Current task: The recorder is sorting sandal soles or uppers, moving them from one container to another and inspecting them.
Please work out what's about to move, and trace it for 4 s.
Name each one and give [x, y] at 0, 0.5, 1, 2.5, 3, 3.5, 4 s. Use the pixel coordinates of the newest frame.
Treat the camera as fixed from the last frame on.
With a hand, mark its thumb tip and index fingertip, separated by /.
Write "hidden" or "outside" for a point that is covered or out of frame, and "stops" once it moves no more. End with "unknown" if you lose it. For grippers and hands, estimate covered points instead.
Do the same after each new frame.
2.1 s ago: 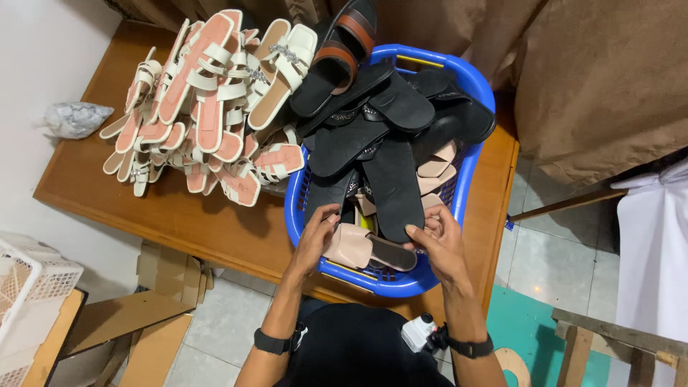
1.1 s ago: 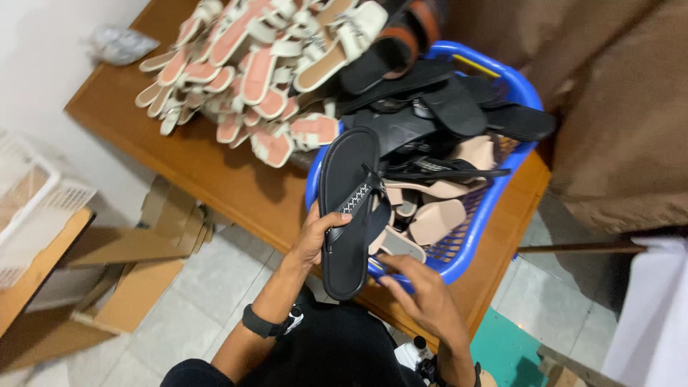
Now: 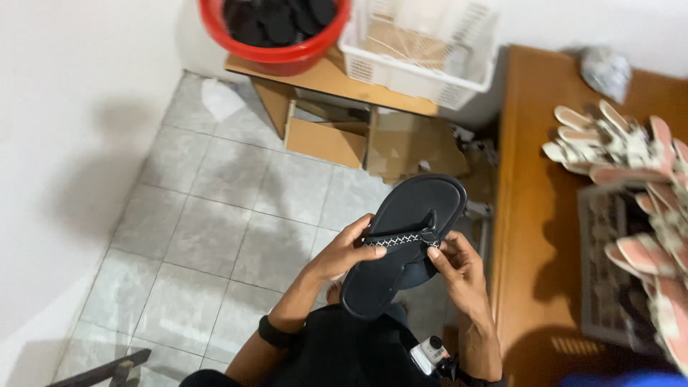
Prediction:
black flip-flop with white zigzag strap: [403, 245] [349, 140] [326, 50] [248, 26] [243, 25] outside outside
left hand: [383, 252]/[390, 224] [322, 154]/[320, 136] [307, 62]/[300, 51] [247, 37]/[238, 35] [252, 55]/[260, 43] outside outside
right hand: [431, 252]/[432, 237] [375, 141]/[377, 135] [346, 61]/[350, 35] [273, 59]/[273, 38] [258, 53]/[267, 15] [247, 13]/outside [309, 17]/[346, 2]

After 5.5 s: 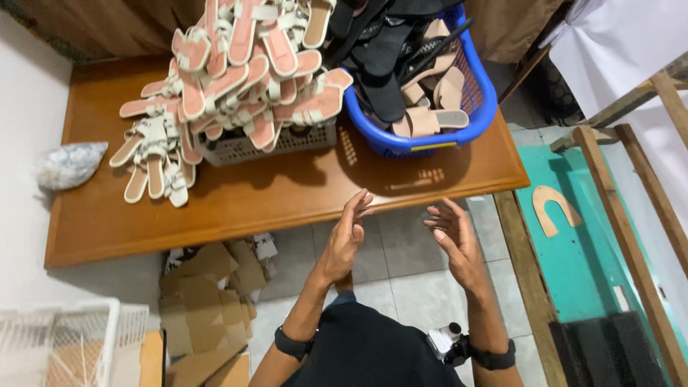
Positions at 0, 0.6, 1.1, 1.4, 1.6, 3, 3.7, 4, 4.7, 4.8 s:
black flip-flop with white zigzag strap: [430, 54] [430, 54] [430, 54] [430, 54] [434, 51] [419, 102] [350, 355] outside outside outside
left hand: [357, 232]/[365, 192] [368, 131]/[373, 123] [416, 69]/[414, 71] [442, 41]/[430, 42] [436, 46]/[422, 49] [366, 113]/[329, 121] outside outside outside outside
right hand: [437, 232]/[443, 199] [443, 152]/[453, 131] [486, 79]/[492, 59] [487, 51]/[491, 30] [479, 43]/[481, 23] [481, 101]/[491, 64] [355, 293]/[317, 276] [298, 337]/[274, 336] outside outside

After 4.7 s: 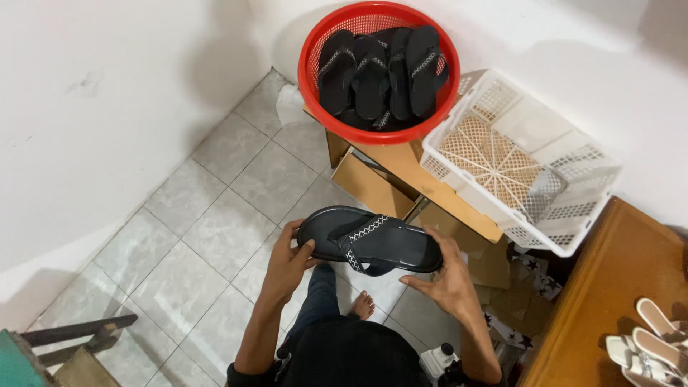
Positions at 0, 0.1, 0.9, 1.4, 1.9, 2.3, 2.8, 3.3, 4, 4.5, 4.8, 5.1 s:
black flip-flop with white zigzag strap: [369, 242] [361, 222] [361, 134] [368, 125] [368, 121] [367, 128] [341, 133] stops
left hand: [310, 242]/[307, 222] [305, 220]/[303, 201] [316, 140]/[313, 124] [331, 130]/[323, 124] [340, 123]/[342, 113] [345, 139]/[342, 132] [345, 108]/[360, 93] [353, 195]/[393, 196] outside outside outside outside
right hand: [400, 280]/[423, 228] [394, 255]/[413, 210] [392, 155]/[404, 116] [402, 140]/[407, 102] [399, 137]/[401, 112] [393, 142]/[395, 124] [404, 156]/[423, 135] [387, 291]/[425, 291] outside outside outside outside

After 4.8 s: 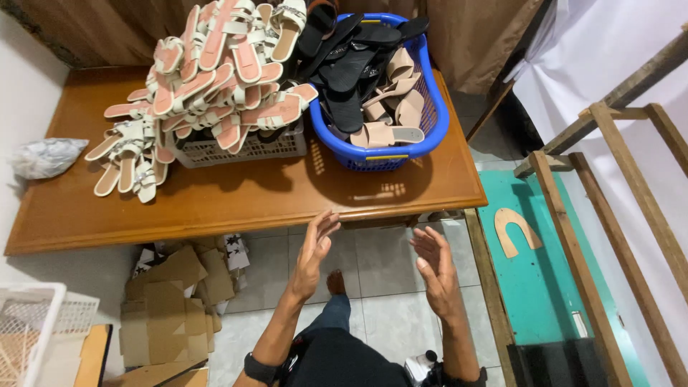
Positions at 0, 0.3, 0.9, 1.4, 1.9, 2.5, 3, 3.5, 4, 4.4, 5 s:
black flip-flop with patterned strap: [375, 34] [375, 34] [375, 34] [375, 34] [366, 50] [395, 24] [321, 104] [243, 337] outside outside outside
left hand: [327, 241]/[331, 212] [321, 169]/[325, 153] [335, 109]/[334, 103] [348, 89]/[341, 89] [355, 92]/[344, 95] [351, 94]/[344, 97] [311, 135]/[272, 127] outside outside outside outside
right hand: [419, 259]/[427, 229] [413, 192]/[418, 170] [407, 98]/[412, 81] [405, 58]/[405, 47] [385, 57]/[383, 60] [424, 41]/[421, 40] [394, 117]/[390, 101] [287, 259]/[279, 259] [158, 381]/outside outside outside

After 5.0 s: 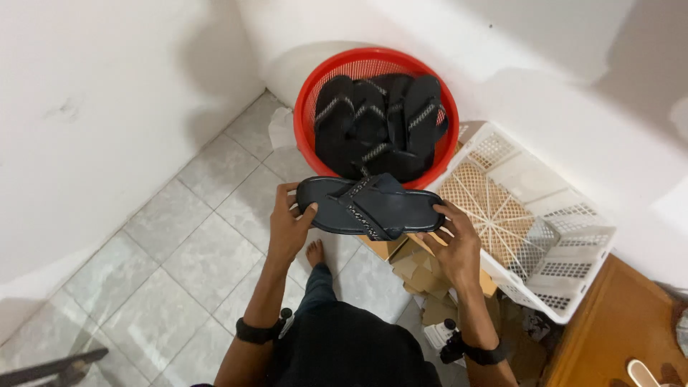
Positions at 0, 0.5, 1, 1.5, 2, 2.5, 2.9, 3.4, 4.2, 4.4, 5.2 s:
black flip-flop with patterned strap: [370, 206] [359, 135] [371, 94] [369, 88] [366, 83] [369, 90] stops
left hand: [316, 204]/[300, 184] [312, 125]/[303, 111] [335, 79]/[313, 75] [338, 76]/[324, 77] [349, 105]/[340, 81] [338, 97]/[326, 73] [293, 85]/[299, 68] [328, 173]/[363, 155] outside outside outside
right hand: [418, 234]/[435, 206] [401, 156]/[413, 139] [408, 112]/[418, 88] [404, 104]/[413, 79] [401, 109]/[401, 85] [403, 109]/[410, 75] [404, 125]/[427, 95] [426, 241]/[456, 219] outside outside outside

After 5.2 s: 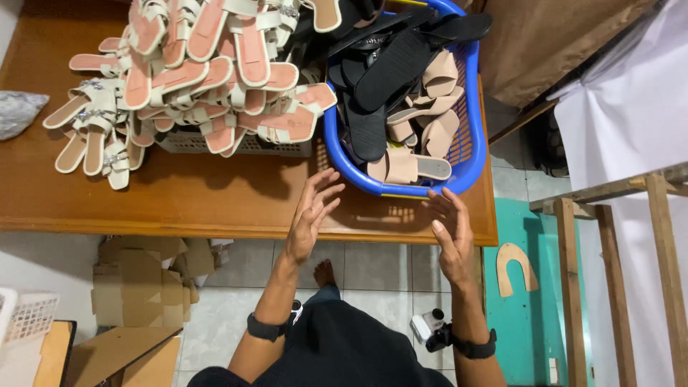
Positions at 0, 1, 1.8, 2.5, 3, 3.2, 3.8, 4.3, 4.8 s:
black flip-flop with patterned strap: [391, 70] [403, 63] [444, 46] [328, 218] outside outside outside outside outside
left hand: [320, 204]/[329, 169] [378, 106]/[353, 87] [406, 101]/[398, 94] [286, 302]/[251, 291] outside outside outside outside outside
right hand: [434, 223]/[444, 189] [457, 118]/[454, 99] [467, 99]/[451, 83] [361, 169]/[351, 135] outside/[150, 383] outside outside outside outside

